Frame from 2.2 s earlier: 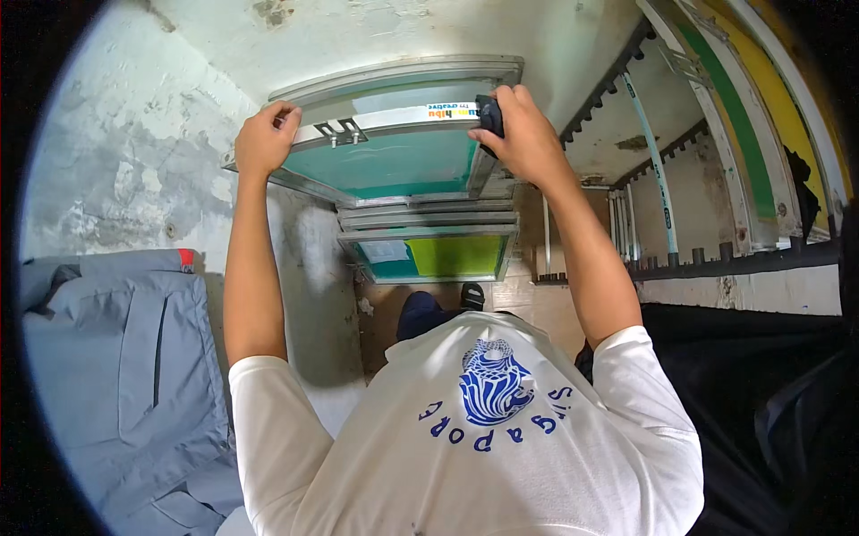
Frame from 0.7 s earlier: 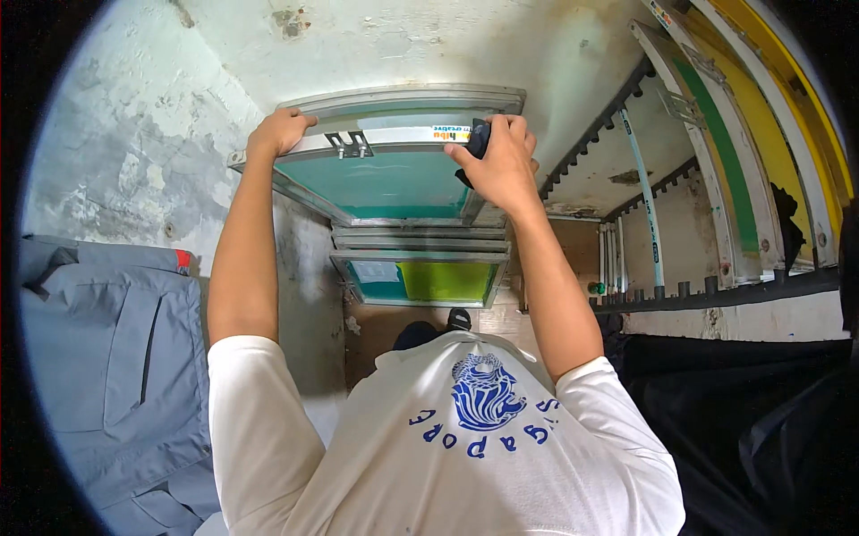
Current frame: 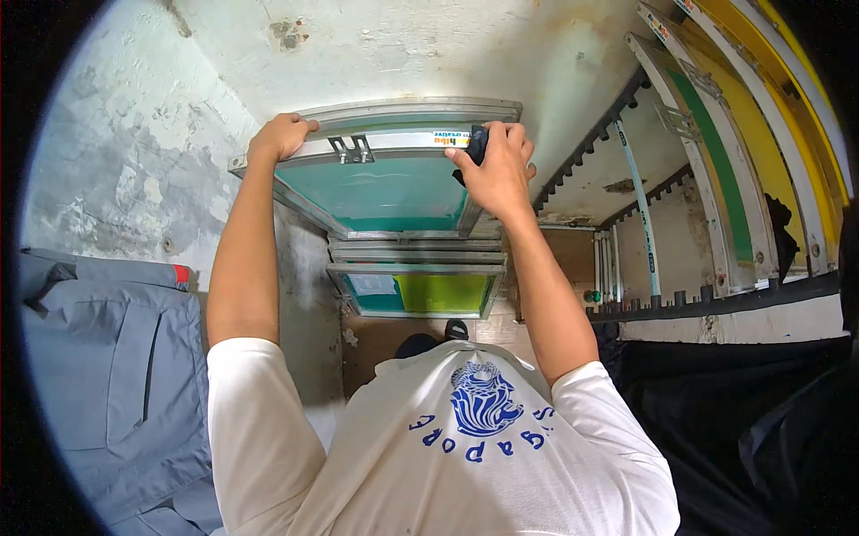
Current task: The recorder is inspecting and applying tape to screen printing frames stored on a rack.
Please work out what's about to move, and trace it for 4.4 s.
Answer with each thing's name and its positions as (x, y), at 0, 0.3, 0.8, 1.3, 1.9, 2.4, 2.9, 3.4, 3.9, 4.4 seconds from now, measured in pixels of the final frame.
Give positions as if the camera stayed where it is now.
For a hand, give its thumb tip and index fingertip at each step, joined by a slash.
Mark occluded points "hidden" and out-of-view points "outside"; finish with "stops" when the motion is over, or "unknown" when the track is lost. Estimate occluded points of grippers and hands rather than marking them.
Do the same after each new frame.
aluminium screen printing frame with teal mesh: (380, 184) (382, 182) (379, 187) (372, 187) (366, 190) (364, 194) (378, 185) (384, 189) (383, 189) (376, 182)
small black cloth: (475, 147) (479, 147) (484, 154) (491, 149) (471, 151) (420, 161) (492, 160) (490, 162) (462, 156) (421, 150)
right hand: (449, 154)/(486, 135) (467, 154)/(485, 131) (473, 162)/(482, 138) (473, 168)/(491, 138) (423, 183)/(475, 141) (408, 186)/(429, 143) (488, 177)/(499, 140) (481, 175)/(492, 144) (467, 173)/(481, 147) (426, 166)/(440, 141)

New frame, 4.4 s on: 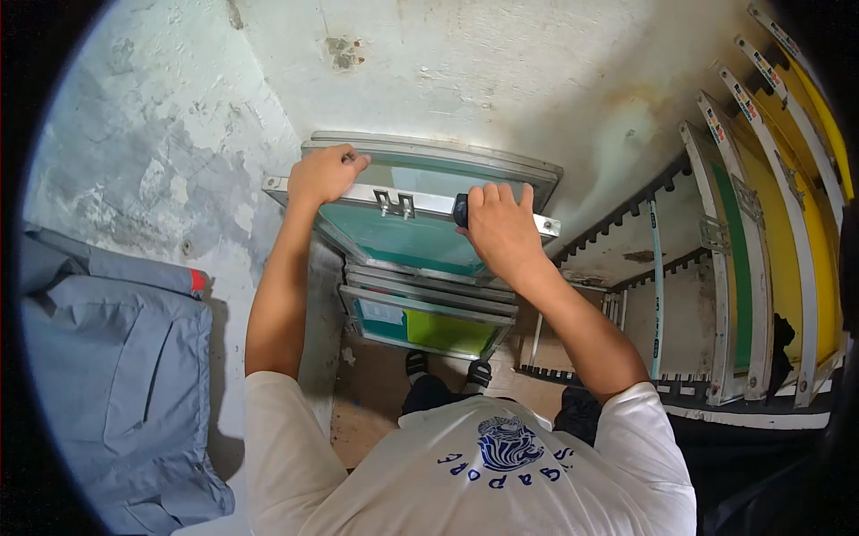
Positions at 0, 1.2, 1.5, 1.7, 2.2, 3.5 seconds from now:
aluminium screen printing frame with teal mesh: (409, 232) (406, 239) (405, 238) (406, 236) (403, 238) (398, 248)
small black cloth: (460, 210) (556, 238) (551, 239) (535, 236) (427, 209) (422, 214)
left hand: (366, 159)/(353, 163) (368, 161)/(356, 161) (370, 164)/(357, 166) (371, 164)/(358, 166) (370, 163)/(358, 166) (441, 413)/(434, 407)
right hand: (463, 227)/(481, 205) (544, 254)/(563, 225) (539, 253)/(557, 227) (525, 250)/(543, 223) (425, 233)/(442, 202) (420, 234)/(439, 207)

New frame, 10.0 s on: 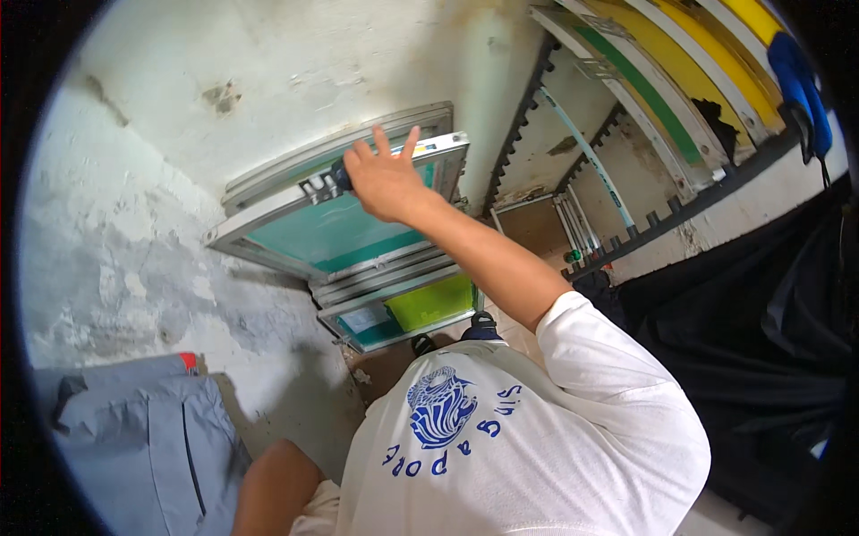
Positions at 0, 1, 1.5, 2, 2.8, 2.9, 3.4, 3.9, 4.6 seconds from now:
small black cloth: (342, 176) (413, 151) (413, 151) (366, 175) (387, 170) (352, 181) (376, 174) (355, 180) (353, 166)
right hand: (359, 189)/(357, 158) (422, 170)/(423, 134) (420, 168)/(424, 134) (382, 191)/(378, 155) (395, 188)/(401, 149) (365, 199)/(368, 159) (386, 193)/(390, 154) (371, 201)/(372, 162) (372, 192)/(355, 155)

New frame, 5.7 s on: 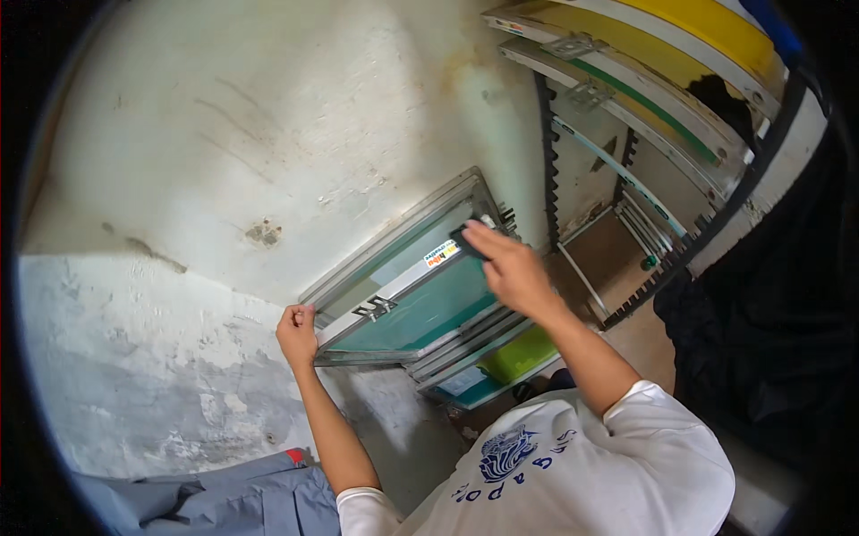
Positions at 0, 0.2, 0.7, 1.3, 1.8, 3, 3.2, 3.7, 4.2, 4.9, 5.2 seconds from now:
aluminium screen printing frame with teal mesh: (407, 314) (407, 315) (414, 314) (400, 329) (385, 331) (402, 330) (404, 331) (407, 313) (388, 321) (387, 309) (389, 310)
small black cloth: (466, 240) (451, 247) (454, 244) (388, 286) (426, 272) (344, 321) (382, 292) (374, 236) (347, 266) (317, 300) (324, 292)
left hand: (310, 306)/(307, 312) (306, 307)/(306, 314) (307, 310)/(305, 318) (319, 303)/(319, 309) (325, 300)/(325, 306) (314, 306)/(313, 309) (314, 305)/(313, 309) (310, 295)/(312, 298) (321, 287)/(323, 289) (315, 284)/(320, 275) (344, 311)/(338, 286)
right hand: (483, 270)/(461, 237) (475, 268)/(454, 234) (485, 245)/(445, 226) (420, 288)/(397, 271) (431, 265)/(390, 280) (362, 318)/(341, 327) (394, 290)/(372, 302) (377, 237)/(362, 220) (373, 305)/(353, 284) (308, 317)/(308, 279) (294, 308)/(309, 272)

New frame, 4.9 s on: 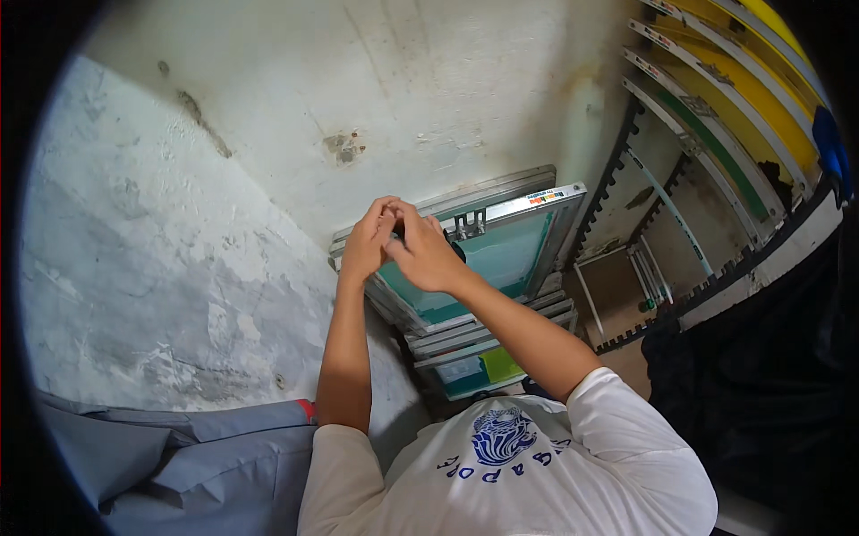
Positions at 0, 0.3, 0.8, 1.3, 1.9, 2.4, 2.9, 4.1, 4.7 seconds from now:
aluminium screen printing frame with teal mesh: (470, 261) (471, 263) (472, 269) (487, 263) (479, 268) (476, 271) (462, 270) (476, 271) (471, 274)
small black cloth: (400, 230) (405, 225) (433, 243) (418, 243) (389, 268) (390, 272) (346, 275) (428, 250) (430, 255)
left hand: (394, 215)/(397, 208) (411, 255)/(413, 225) (439, 254)/(421, 220) (430, 257)/(408, 230) (382, 256)/(370, 250) (370, 255)/(366, 251) (321, 279)/(332, 266) (436, 267)/(421, 235) (446, 260)/(406, 238)
right hand: (385, 244)/(394, 205) (381, 227)/(400, 197) (525, 194)/(534, 185) (522, 204)/(532, 198) (524, 211)/(537, 205) (529, 206)/(539, 203) (534, 195)/(545, 201) (534, 197)/(546, 207) (421, 256)/(409, 235)

